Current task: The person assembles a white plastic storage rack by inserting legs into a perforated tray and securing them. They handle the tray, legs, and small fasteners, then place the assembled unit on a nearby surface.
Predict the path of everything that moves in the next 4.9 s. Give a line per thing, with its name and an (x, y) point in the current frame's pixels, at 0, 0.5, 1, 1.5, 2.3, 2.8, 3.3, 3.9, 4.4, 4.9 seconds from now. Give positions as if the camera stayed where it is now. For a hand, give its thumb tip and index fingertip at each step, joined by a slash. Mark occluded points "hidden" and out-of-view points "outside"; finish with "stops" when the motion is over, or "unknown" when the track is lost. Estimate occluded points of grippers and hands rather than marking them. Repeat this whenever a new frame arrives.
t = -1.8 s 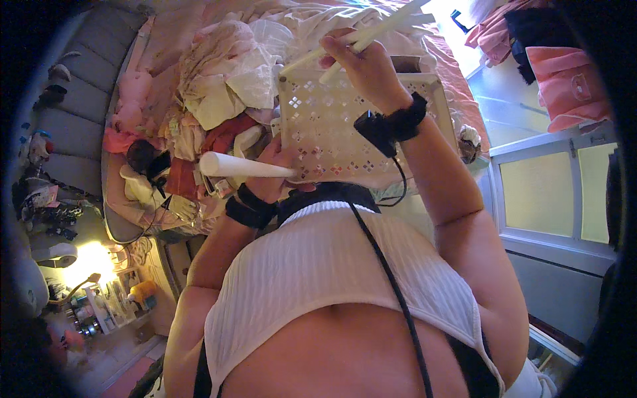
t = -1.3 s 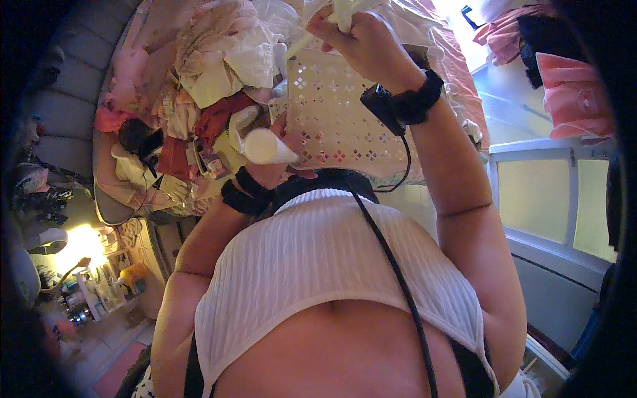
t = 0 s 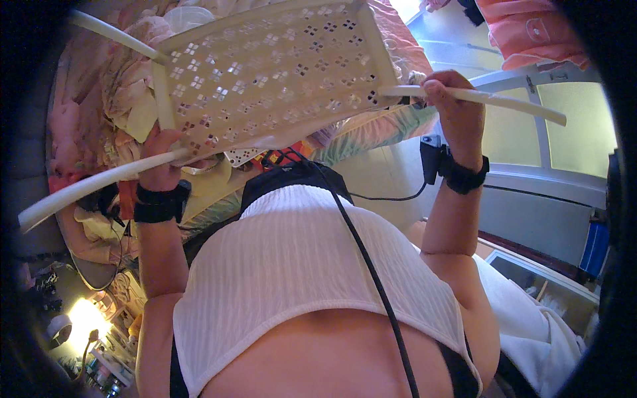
white perforated plastic tray: (274, 78) (256, 91) (244, 90) (237, 97) (241, 97) (231, 82) (235, 83) (222, 87) (207, 106) (204, 126)
white plastic rack leg: (476, 98) (470, 93) (454, 94) (430, 93) (398, 61) (379, 76) (356, 66) (335, 109) (249, 80) (249, 91)
left hand: (179, 146)/(180, 131) (165, 157)/(166, 144) (154, 163)/(154, 153) (148, 161)/(152, 146) (144, 128)/(156, 124) (173, 114)/(201, 98) (209, 116)/(215, 107) (202, 123)/(201, 122) (182, 143)/(186, 134) (184, 162)/(184, 152)
right hand: (426, 73)/(427, 84) (405, 73)/(415, 91) (383, 85)/(392, 90) (363, 94)/(370, 95) (335, 119)/(331, 88) (302, 129)/(312, 118) (305, 109)/(317, 89) (296, 136)/(295, 120) (335, 116)/(340, 104) (316, 123)/(320, 118)

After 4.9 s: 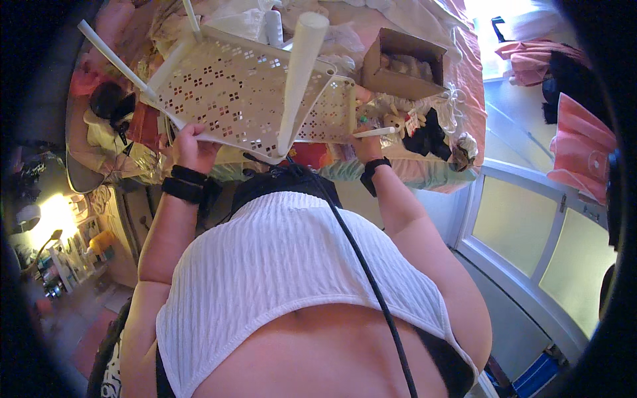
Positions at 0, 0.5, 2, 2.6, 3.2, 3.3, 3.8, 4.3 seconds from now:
white perforated plastic tray: (237, 95) (250, 88) (229, 110) (241, 94) (225, 88) (220, 90) (212, 92) (163, 117)
white plastic rack leg: (299, 80) (339, 87) (323, 182) (299, 270) (219, 268) (224, 262) (243, 92) (241, 156)
white plastic rack leg: (376, 131) (384, 110) (430, 87) (439, 109) (401, 151) (387, 130) (389, 78) (332, 63)
left hand: (201, 123)/(206, 111) (209, 117)/(214, 108) (184, 133)/(188, 128) (178, 107)/(198, 93) (168, 86)/(192, 78) (171, 82)/(187, 79) (137, 103)/(171, 80) (138, 158)/(134, 135)
right hand: (350, 137)/(357, 134) (352, 126)/(358, 121) (344, 121)/(347, 114) (327, 143)/(331, 84) (300, 160)/(308, 85) (293, 159)/(302, 83) (286, 142)/(287, 92) (256, 142)/(248, 96)

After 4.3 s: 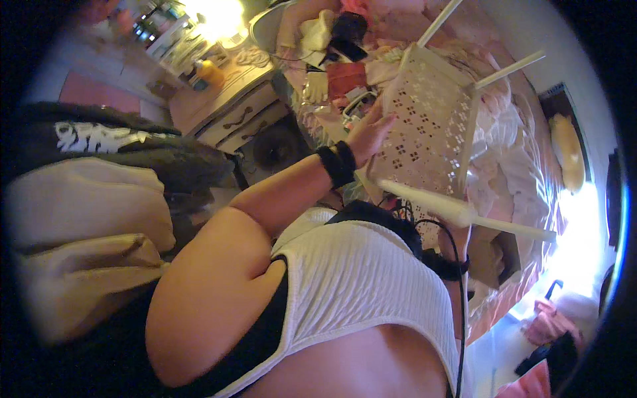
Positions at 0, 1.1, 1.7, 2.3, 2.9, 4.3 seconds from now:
white perforated plastic tray: (426, 124) (192, 122) (192, 111) (194, 124) (184, 118) (179, 117)
white plastic rack leg: (426, 201) (186, 195) (206, 163) (182, 170) hidden hidden
white plastic rack leg: (513, 229) (219, 107) (208, 96) (223, 125) (218, 125) (208, 129)
left hand: (391, 113)/(394, 96) (187, 148)/(173, 143) (203, 143)/(187, 146) (189, 145)/(180, 148) (185, 155)/(187, 154) (197, 154)/(201, 155)
right hand: (439, 206)/(455, 180) (219, 128)/(218, 105) (215, 97)/(209, 85) (214, 132)/(210, 110) (204, 131)/(212, 116) (149, 89)/(148, 87)

